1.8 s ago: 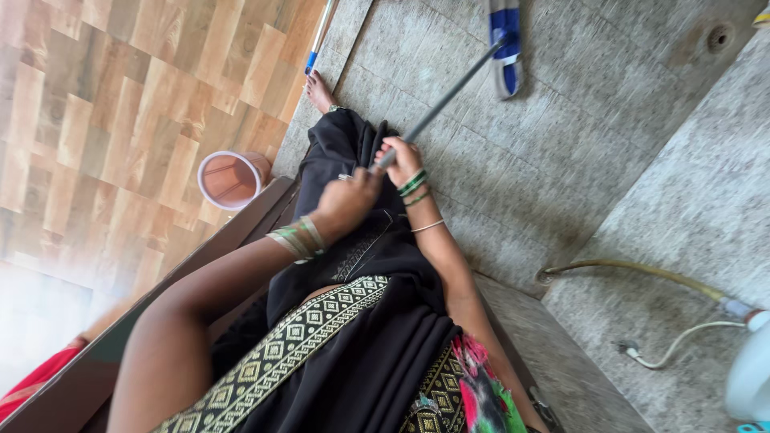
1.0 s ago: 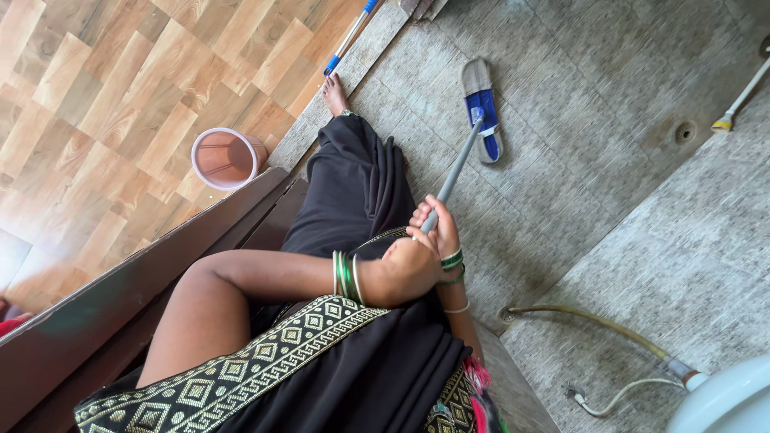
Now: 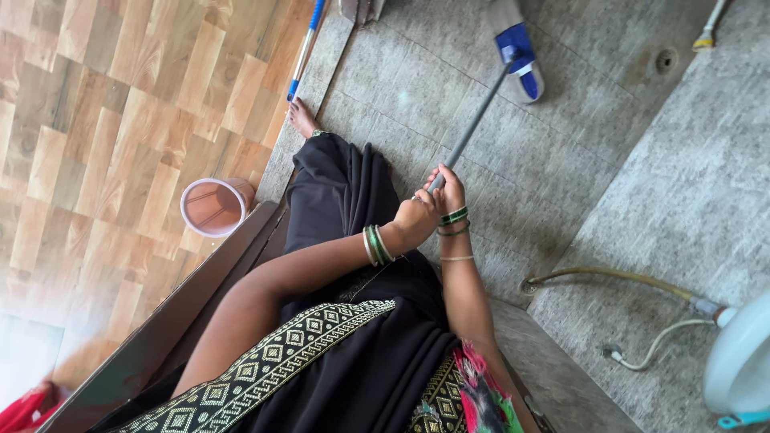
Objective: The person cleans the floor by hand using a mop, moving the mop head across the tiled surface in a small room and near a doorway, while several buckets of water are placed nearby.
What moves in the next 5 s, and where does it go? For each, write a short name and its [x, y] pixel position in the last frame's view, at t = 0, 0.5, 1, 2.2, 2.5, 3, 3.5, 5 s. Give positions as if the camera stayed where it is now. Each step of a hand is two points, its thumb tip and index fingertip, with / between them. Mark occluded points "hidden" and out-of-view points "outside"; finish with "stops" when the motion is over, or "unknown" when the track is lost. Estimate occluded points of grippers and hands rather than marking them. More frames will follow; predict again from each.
flat mop with blue head and grey handle: [481, 112] [441, 167] [482, 120] [480, 151] [487, 118] [501, 122] [458, 157] [442, 132]
left hand: [430, 208]/[434, 187] [374, 254]/[379, 233] [402, 212]/[413, 193] [381, 237]/[396, 214] [387, 185]/[409, 169] [407, 163]/[429, 152] [359, 180]/[396, 166] [332, 121]/[368, 118]
right hand: [442, 162]/[439, 173] [389, 208]/[387, 211] [415, 170]/[416, 171] [382, 185]/[377, 190] [407, 146]/[404, 149] [435, 131]/[429, 138] [368, 162]/[363, 166] [339, 123]/[332, 127]

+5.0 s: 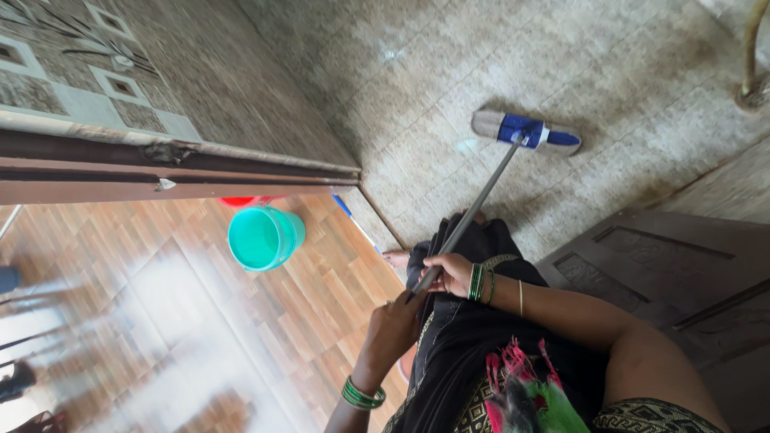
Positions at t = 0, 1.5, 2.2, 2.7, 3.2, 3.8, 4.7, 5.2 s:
flat mop with blue head and grey handle: [485, 192] [438, 307] [383, 309] [449, 206] [454, 252] [464, 212] [442, 205] [447, 240]
left hand: [412, 313]/[426, 283] outside/[412, 422] outside/[348, 395] [419, 328]/[423, 308] [435, 378]/[435, 346] [458, 338]/[452, 312] [433, 319]/[431, 296] [448, 355]/[442, 329]
right hand: [426, 262]/[426, 268] [420, 366]/[421, 370] [375, 349]/[376, 354] [420, 276]/[421, 278] [440, 306]/[443, 313] [448, 280]/[449, 282] [427, 270]/[429, 273] [444, 297]/[446, 300]

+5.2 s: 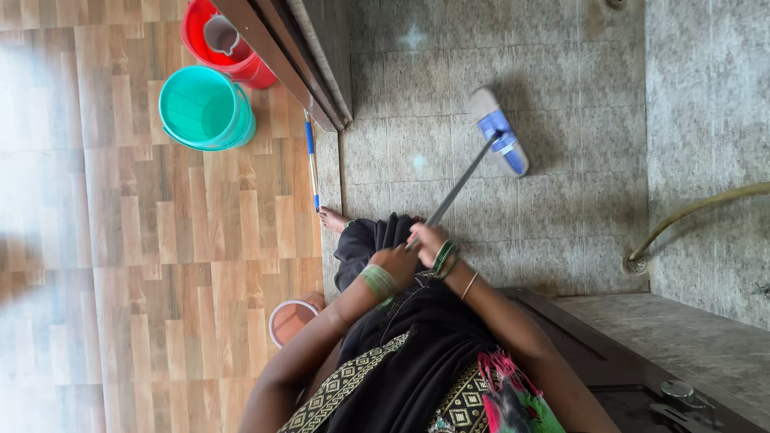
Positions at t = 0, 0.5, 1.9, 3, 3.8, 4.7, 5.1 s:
flat mop with blue head and grey handle: [464, 178] [433, 172] [439, 158] [416, 161] [417, 109] [439, 132] [464, 138]
left hand: [409, 266]/[414, 244] [385, 274]/[383, 259] [445, 296]/[456, 294] [464, 285]/[446, 281] [442, 218]/[438, 209] [451, 262]/[451, 253] [504, 268]/[494, 254]
right hand: [413, 227]/[414, 230] [384, 238]/[385, 241] [427, 228]/[434, 228] [409, 230]/[414, 237] [402, 167]/[405, 171] [425, 195]/[429, 200] [458, 192]/[459, 192]

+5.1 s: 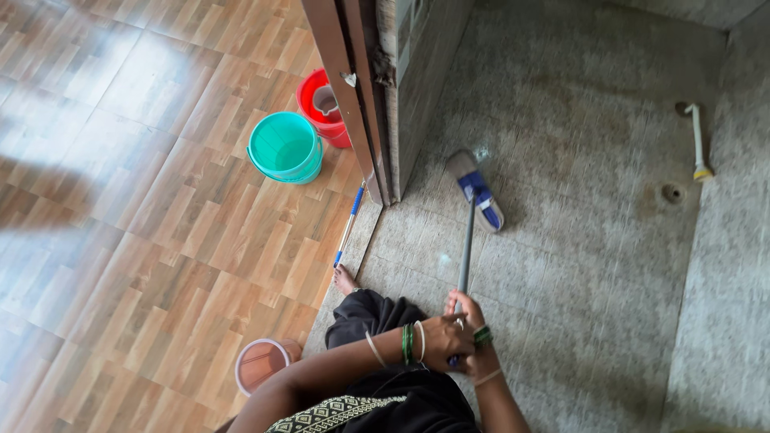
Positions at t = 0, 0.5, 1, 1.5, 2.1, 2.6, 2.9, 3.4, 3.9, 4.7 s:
flat mop with blue head and grey handle: [468, 244] [467, 301] [466, 250] [465, 229] [442, 170] [464, 125] [483, 137] [436, 206] [409, 282] [534, 333]
left hand: [466, 372]/[462, 355] [481, 420]/[467, 409] [471, 360]/[464, 353] [471, 322]/[465, 315] [453, 276]/[453, 269] [483, 210]/[478, 207] [522, 207]/[514, 206] [480, 256]/[475, 255] [475, 316]/[468, 321] [664, 311]/[653, 312]
right hand: [451, 289]/[452, 290] [448, 334]/[451, 338] [444, 291]/[450, 294] [450, 260]/[456, 267] [432, 216]/[434, 218] [456, 169]/[465, 172] [484, 172]/[496, 175] [444, 230]/[450, 236] [419, 304]/[424, 310] [556, 324]/[562, 326]

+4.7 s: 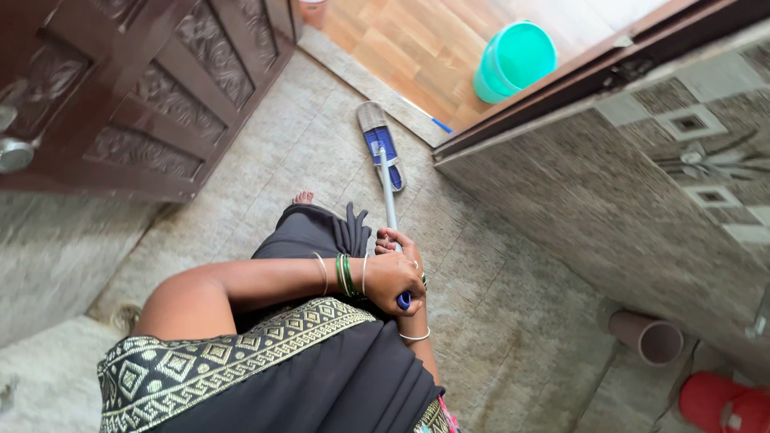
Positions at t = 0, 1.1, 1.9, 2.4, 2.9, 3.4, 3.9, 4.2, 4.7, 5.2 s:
flat mop with blue head and grey handle: [389, 200] [332, 60] [357, 111] [357, 128] [376, 138] [356, 70] [357, 56] [364, 87] [365, 147] [334, 128]
left hand: [411, 306]/[407, 301] [404, 182]/[398, 165] [481, 146]/[468, 146] [469, 176]/[458, 177] [470, 179]/[461, 181] [470, 120]/[461, 124] [459, 103]/[452, 106] [468, 102]/[461, 110] [463, 167]/[453, 180] [431, 157]/[427, 167]
right hand: [386, 230]/[384, 235] [354, 139]/[360, 138] [392, 155]/[399, 162] [396, 165]/[406, 170] [416, 174]/[425, 176] [408, 128]/[408, 126] [404, 120]/[407, 117] [406, 131]/[415, 132] [409, 182]/[421, 182] [385, 165]/[391, 164]

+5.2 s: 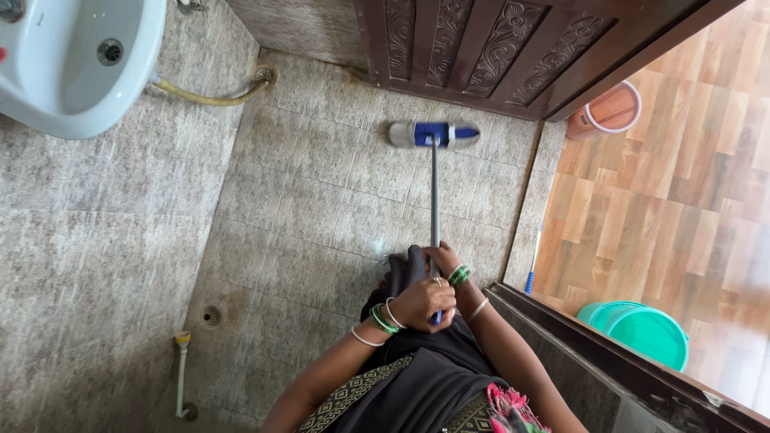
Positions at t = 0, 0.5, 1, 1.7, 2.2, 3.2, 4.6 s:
flat mop with blue head and grey handle: [434, 198] [427, 196] [426, 229] [431, 208] [402, 262] [400, 204] [416, 202]
left hand: [450, 311]/[441, 311] [454, 304]/[439, 300] [472, 349]/[449, 345] [454, 323]/[446, 320] [447, 373]/[426, 376] [452, 306]/[435, 308] [492, 283]/[470, 289]
right hand: [421, 247]/[425, 251] [414, 233]/[418, 238] [409, 270]/[414, 279] [410, 249]/[417, 242] [384, 292]/[385, 298] [405, 237]/[408, 250] [404, 234]/[412, 243]

